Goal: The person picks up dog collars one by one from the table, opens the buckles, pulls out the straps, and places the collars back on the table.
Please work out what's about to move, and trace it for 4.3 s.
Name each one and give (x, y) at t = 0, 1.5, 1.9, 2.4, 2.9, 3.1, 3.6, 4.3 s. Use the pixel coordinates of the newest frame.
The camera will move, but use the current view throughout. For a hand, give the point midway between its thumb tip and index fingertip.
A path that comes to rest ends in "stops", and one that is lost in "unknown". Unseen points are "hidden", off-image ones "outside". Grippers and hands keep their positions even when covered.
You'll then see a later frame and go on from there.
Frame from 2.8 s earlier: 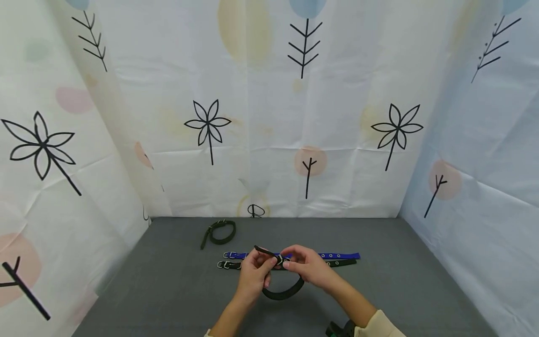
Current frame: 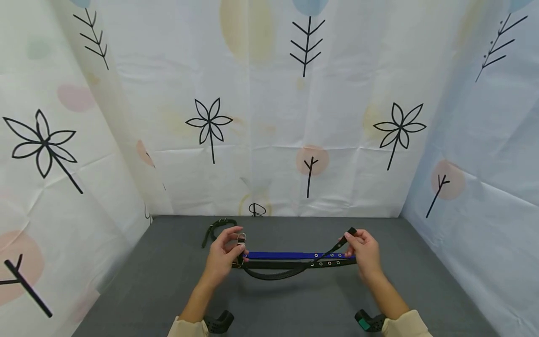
black dog collar: (287, 274) (289, 247) stops
olive green dog collar: (221, 227) (221, 227) (221, 227) (224, 228) (223, 228) (223, 230) (218, 238) (236, 243)
left hand: (242, 239) (231, 241) (229, 242) (212, 230) (210, 230) (206, 232) (200, 239) (224, 242)
right hand: (347, 237) (349, 250) stops

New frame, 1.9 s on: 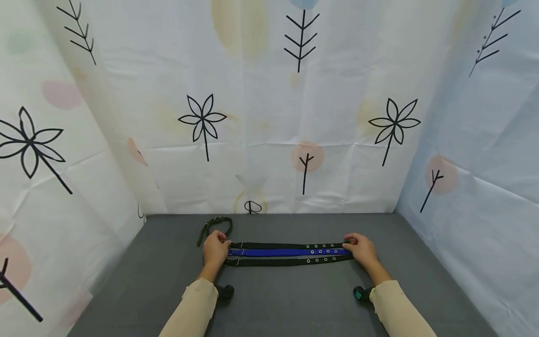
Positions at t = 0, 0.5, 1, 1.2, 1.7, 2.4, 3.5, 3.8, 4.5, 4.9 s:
olive green dog collar: (218, 226) (218, 228) (218, 227) (218, 229) (212, 237) (231, 242) (265, 265) (273, 268) (286, 273) (289, 275)
left hand: (224, 241) (207, 229) (205, 229) (201, 230) (195, 238) (219, 241) (252, 254) (259, 257) (274, 264) (279, 266)
right hand: (345, 244) (344, 247) (344, 247) (343, 247) (343, 247) (343, 247) (350, 242) (331, 244) (291, 259) (290, 264)

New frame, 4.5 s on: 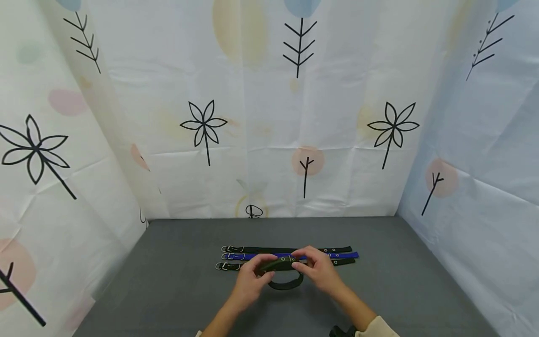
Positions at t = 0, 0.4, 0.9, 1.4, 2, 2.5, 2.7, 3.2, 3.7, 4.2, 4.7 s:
olive green dog collar: (284, 274) (287, 276) (286, 279) (288, 277) (288, 271) (288, 274) (290, 273) (289, 273) (290, 271) (291, 261) (289, 259)
left hand: (275, 267) (279, 270) (282, 276) (283, 273) (280, 269) (280, 274) (280, 272) (274, 269) (280, 275) (287, 266) (284, 265)
right hand: (291, 262) (290, 267) (284, 274) (288, 265) (295, 251) (291, 256) (293, 251) stops

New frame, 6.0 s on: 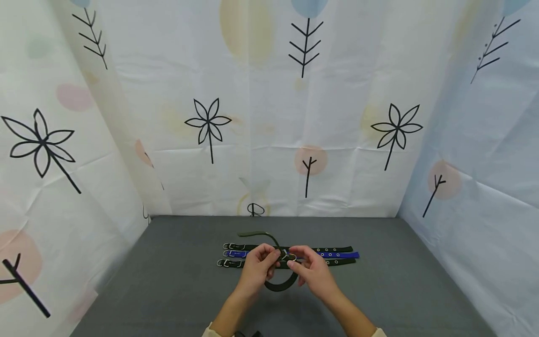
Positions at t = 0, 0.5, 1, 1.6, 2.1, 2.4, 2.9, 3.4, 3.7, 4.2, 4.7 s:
olive green dog collar: (280, 281) (282, 287) (282, 287) (282, 291) (284, 296) (283, 295) (283, 287) (284, 292) (285, 296) (285, 281) (287, 279)
left hand: (278, 256) (274, 252) (266, 248) (267, 251) (276, 258) (273, 255) (270, 257) (270, 264) (270, 268) (261, 259) (244, 239)
right hand: (287, 257) (291, 260) (300, 261) (296, 260) (287, 252) (287, 256) (296, 264) (297, 270) (298, 268) (320, 243) (340, 235)

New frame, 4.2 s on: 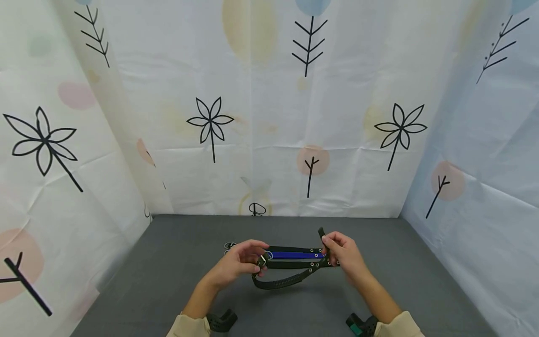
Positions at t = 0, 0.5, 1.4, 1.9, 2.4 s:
olive green dog collar: (287, 282) (289, 279) (291, 245) (290, 241) (290, 241)
left hand: (263, 260) (246, 238) (230, 239) stops
right hand: (322, 243) (342, 235) (353, 239) (347, 242) (346, 245)

